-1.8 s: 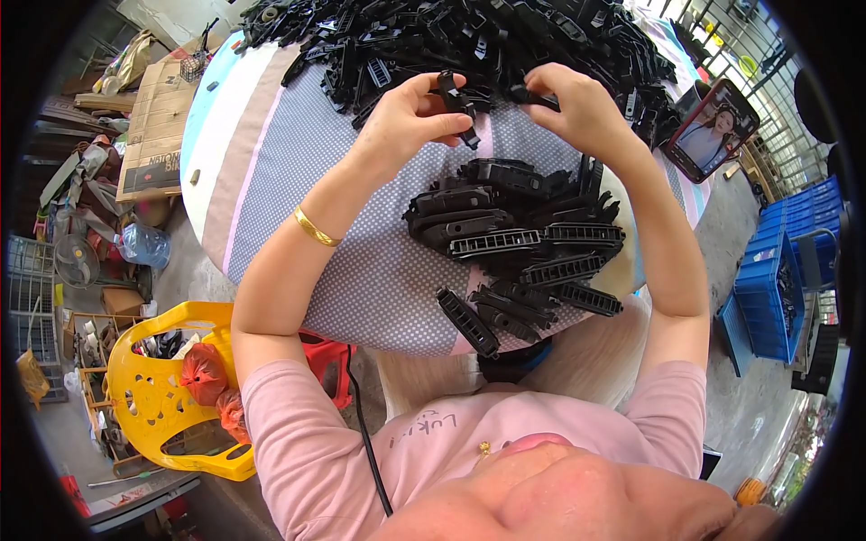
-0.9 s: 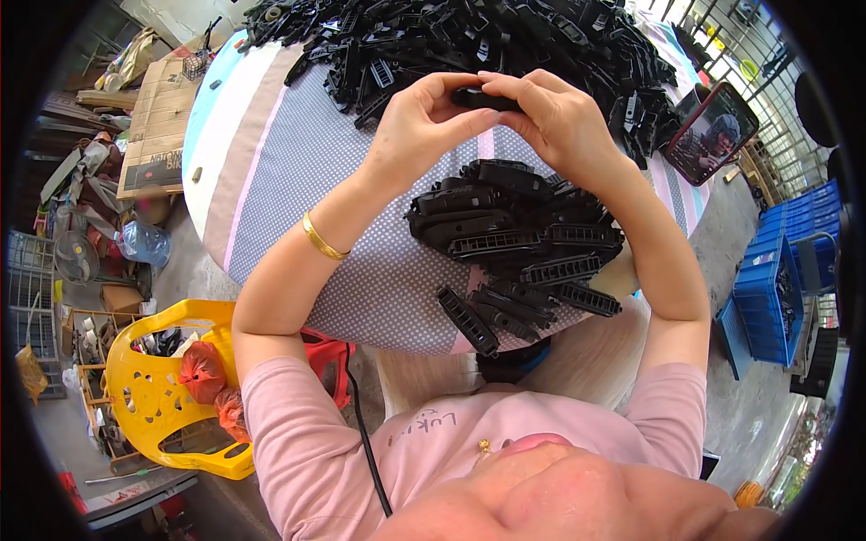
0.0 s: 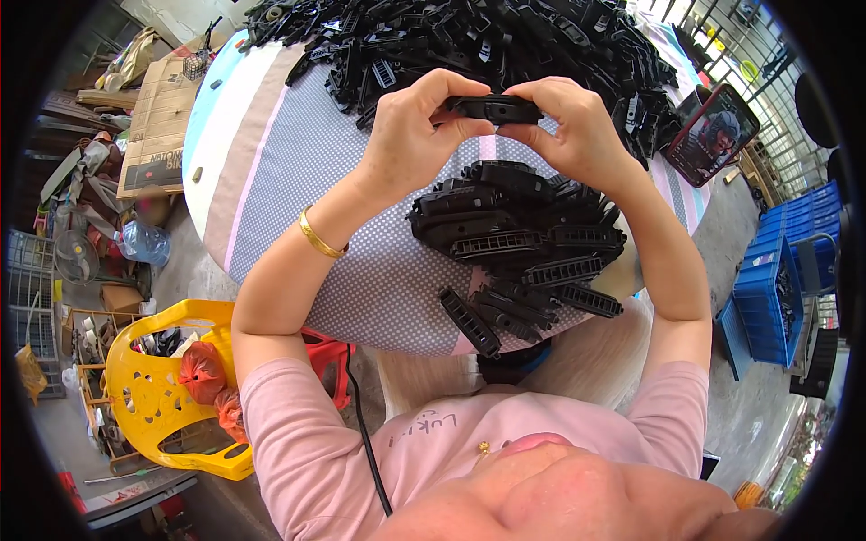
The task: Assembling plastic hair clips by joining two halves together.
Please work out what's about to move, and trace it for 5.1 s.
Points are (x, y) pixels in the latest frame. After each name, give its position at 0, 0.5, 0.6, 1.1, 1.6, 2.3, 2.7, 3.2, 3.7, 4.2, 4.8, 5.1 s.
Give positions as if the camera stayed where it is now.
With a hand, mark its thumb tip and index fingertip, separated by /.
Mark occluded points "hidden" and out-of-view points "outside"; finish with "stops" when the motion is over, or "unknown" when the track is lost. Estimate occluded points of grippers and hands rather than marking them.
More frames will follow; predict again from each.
black hair clip half: (490, 105) (521, 237) (521, 237) hidden hidden hidden hidden hidden hidden hidden hidden hidden
black hair clip half: (498, 112) (522, 243) (522, 243) hidden hidden hidden hidden hidden hidden hidden hidden hidden
black hair clip half: hidden hidden (446, 107) (457, 115) (460, 114) (480, 102) (488, 107) (520, 197) (520, 197) (520, 197) (520, 197) hidden
black hair clip half: hidden (549, 97) (548, 100) (497, 107) (513, 103) (498, 97) (496, 113) (520, 202) (520, 202) (520, 202) (520, 202) hidden
black hair clip half: hidden hidden hidden hidden hidden hidden hidden hidden (478, 103) (482, 117) (493, 115) (514, 165)
black hair clip half: hidden hidden hidden hidden hidden hidden hidden (572, 88) (542, 87) (506, 96) (498, 122) (519, 170)
left hand: (484, 126)/(480, 94) (485, 181)/(494, 161) (454, 125)/(449, 109) (464, 125)/(453, 102) (475, 126)/(480, 99) (478, 117)/(475, 72) (483, 127)/(481, 92) (496, 149)/(504, 134) (483, 119)/(478, 107) (481, 108)/(489, 96) (482, 134)/(492, 97) (503, 173)/(510, 149)
right hand: (508, 136)/(512, 95) (549, 101)/(552, 79) (553, 111)/(555, 92) (500, 127)/(489, 94) (505, 108)/(503, 80) (503, 109)/(511, 59) (509, 133)/(511, 94) (569, 92)/(575, 73) (532, 93)/(528, 66) (504, 101)/(511, 99) (507, 143)/(502, 100) (549, 116)/(547, 82)

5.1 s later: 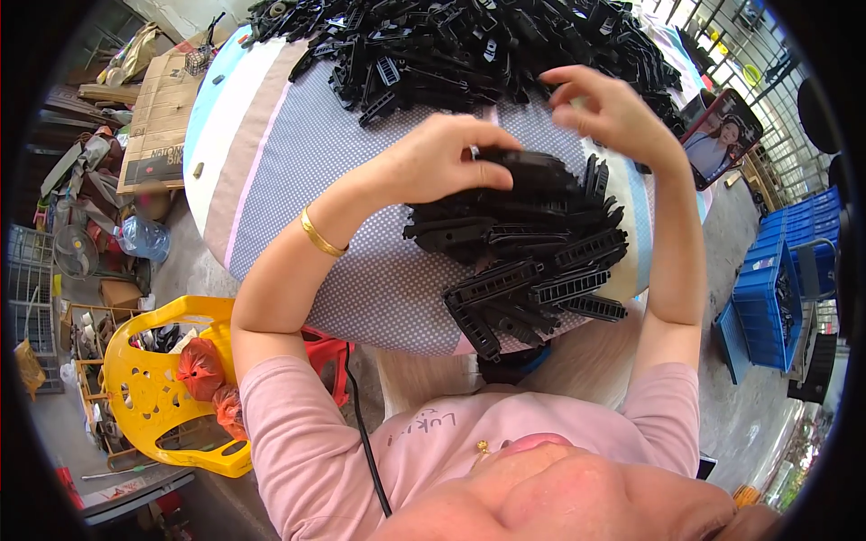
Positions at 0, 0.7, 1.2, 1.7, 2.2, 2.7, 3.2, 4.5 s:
black hair clip half: hidden (461, 92) (448, 95) (469, 96) (491, 104) (494, 104) hidden hidden
black hair clip half: hidden (556, 94) (531, 73) (496, 102) (497, 109) (500, 110) hidden hidden
black hair clip half: hidden hidden hidden hidden hidden hidden (445, 103) (475, 109)
black hair clip half: hidden hidden hidden hidden hidden hidden (545, 94) (507, 115)
left hand: (506, 173)/(513, 149) (433, 95)/(449, 74) (459, 95)/(467, 73) (484, 113)/(481, 80) (482, 124)/(483, 87) (488, 123)/(489, 89) (455, 116)/(459, 101) (489, 122)/(487, 91)
right hand: (552, 116)/(551, 82) (540, 96)/(557, 84) (552, 77)/(538, 61) (509, 93)/(491, 82) (503, 141)/(505, 96) (511, 128)/(515, 99) (532, 103)/(544, 80) (504, 124)/(504, 88)

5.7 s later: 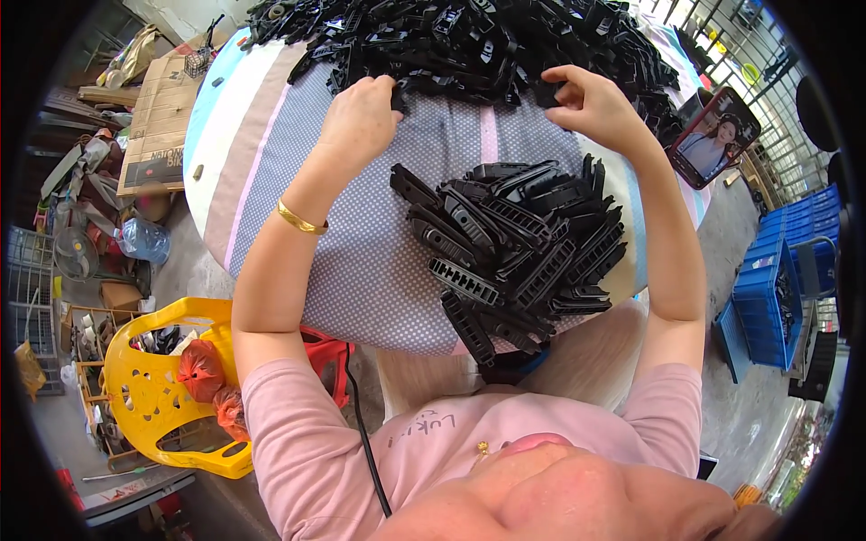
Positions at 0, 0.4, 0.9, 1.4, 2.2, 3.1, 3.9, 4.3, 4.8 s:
black hair clip half: (398, 99) (469, 104) (477, 130) (486, 112) hidden hidden hidden hidden hidden
black hair clip half: (549, 93) (499, 105) (500, 126) (494, 126) hidden hidden hidden hidden hidden
black hair clip half: hidden hidden hidden hidden (404, 86) (473, 125) (495, 119) (519, 178) hidden
black hair clip half: hidden hidden hidden hidden (550, 89) (499, 113) (503, 124) (524, 185) hidden
left hand: (400, 118)/(390, 85) (473, 113)/(476, 87) (482, 107)/(488, 112) (481, 134)/(483, 99) (417, 90)/(399, 75) (466, 96)/(479, 101) (485, 137)/(497, 100) (500, 194)/(519, 158) (426, 105)/(427, 81)
right hand: (553, 114)/(551, 85) (512, 102)/(487, 85) (505, 131)/(491, 104) (509, 148)/(506, 101) (537, 89)/(546, 78) (504, 142)/(496, 97) (510, 148)/(504, 107) (556, 82)/(559, 54) (567, 93)/(563, 70)

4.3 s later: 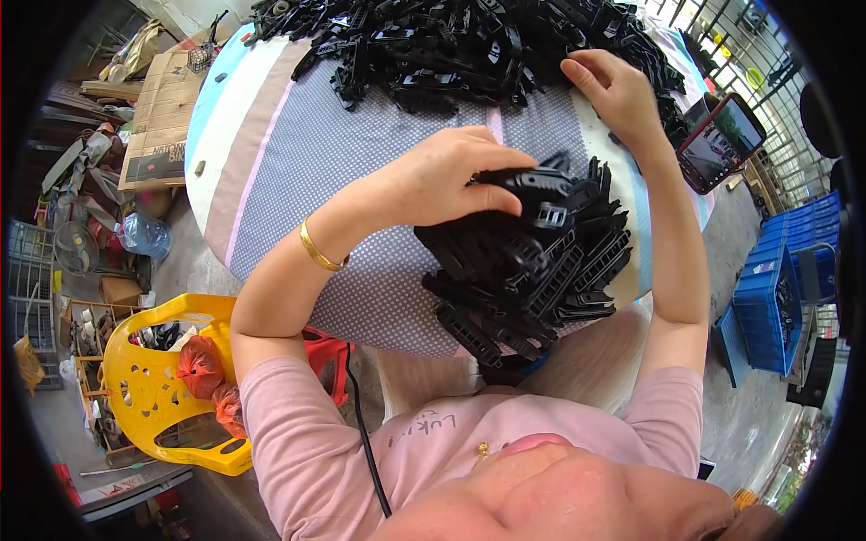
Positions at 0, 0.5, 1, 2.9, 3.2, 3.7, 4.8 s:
black hair clip half: hidden (444, 90) (480, 131) hidden hidden hidden hidden
black hair clip half: hidden (578, 81) (505, 114) hidden hidden hidden hidden
black hair clip half: hidden hidden hidden (474, 94) (472, 109) (490, 125) hidden
black hair clip half: hidden hidden hidden (540, 90) (518, 95) (509, 119) hidden
left hand: (506, 196)/(525, 160) (432, 104)/(433, 80) (489, 117)/(490, 115) (477, 106)/(469, 77) (490, 126)/(489, 96) (483, 114)/(496, 120) (502, 146)/(509, 131)
right hand: (563, 83)/(566, 55) (574, 95)/(570, 72) (509, 136)/(500, 113) (536, 90)/(523, 70) (525, 101)/(515, 65) (508, 141)/(484, 87) (542, 93)/(508, 73)

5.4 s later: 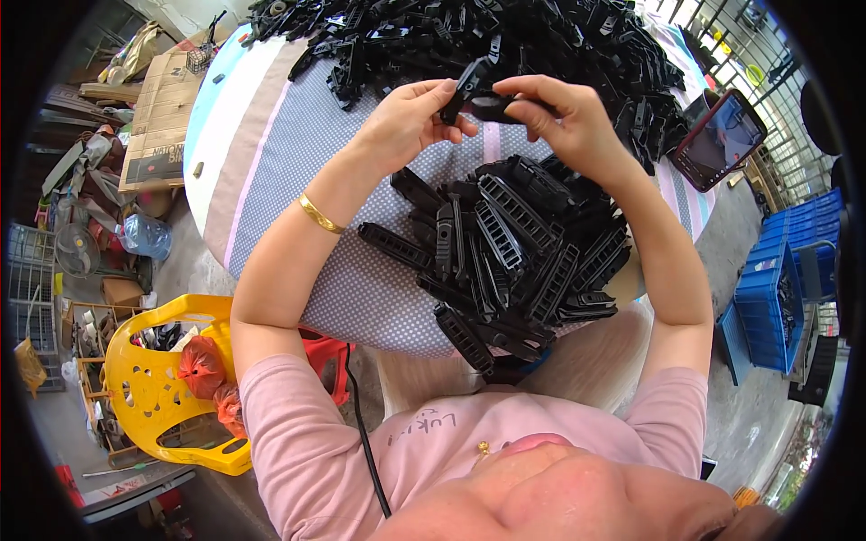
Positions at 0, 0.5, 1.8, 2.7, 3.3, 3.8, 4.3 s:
black hair clip half: (464, 91) (470, 119) hidden hidden hidden hidden hidden
black hair clip half: hidden hidden (412, 105) (489, 108) (477, 95) (497, 94) (511, 158)
black hair clip half: hidden hidden (528, 97) (509, 93) (507, 105) (505, 101) (519, 162)
left hand: (448, 80)/(473, 96) (493, 143)/(488, 112) (396, 108)/(397, 91) (487, 114)/(487, 79) (491, 113)/(481, 78) (488, 111)/(493, 78) (503, 172)/(505, 148)
right hand: (513, 110)/(499, 82) (497, 131)/(501, 107) (522, 110)/(523, 93) (512, 117)/(506, 79) (511, 122)/(495, 85) (513, 127)/(509, 86) (534, 84)/(516, 57)

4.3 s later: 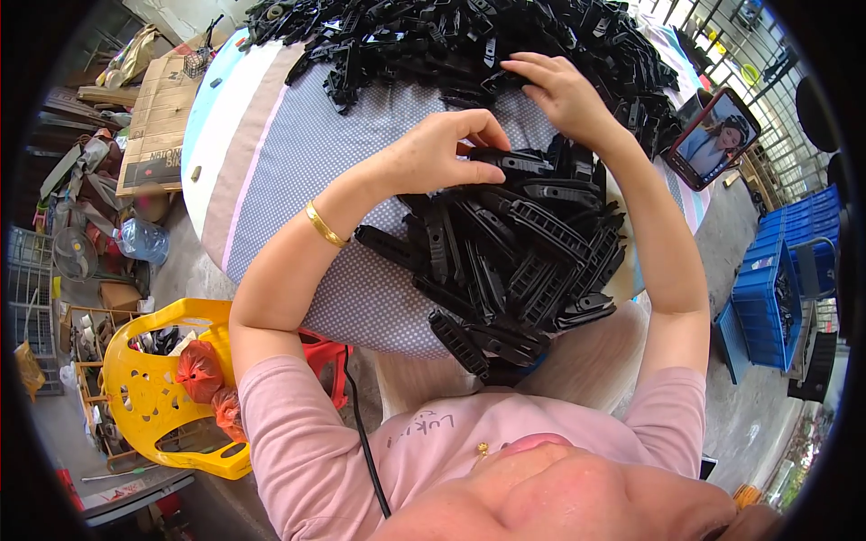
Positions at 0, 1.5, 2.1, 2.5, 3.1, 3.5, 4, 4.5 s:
black hair clip half: hidden hidden hidden hidden (466, 89) (466, 88) (477, 93) (481, 107)
black hair clip half: hidden hidden hidden hidden (484, 117) (518, 86) (493, 86) (497, 105)
left hand: (498, 174)/(501, 150) (473, 113)/(474, 83) (480, 115)/(475, 81) (479, 115)/(480, 82) (438, 85)/(439, 77) (445, 88)/(441, 73) (491, 109)/(488, 88) (476, 106)/(485, 88)
right hand: (529, 87)/(511, 60) (503, 108)/(483, 82) (495, 117)/(493, 82) (496, 129)/(498, 97) (492, 130)/(489, 109) (517, 97)/(514, 65) (504, 109)/(499, 75) (510, 121)/(496, 89)

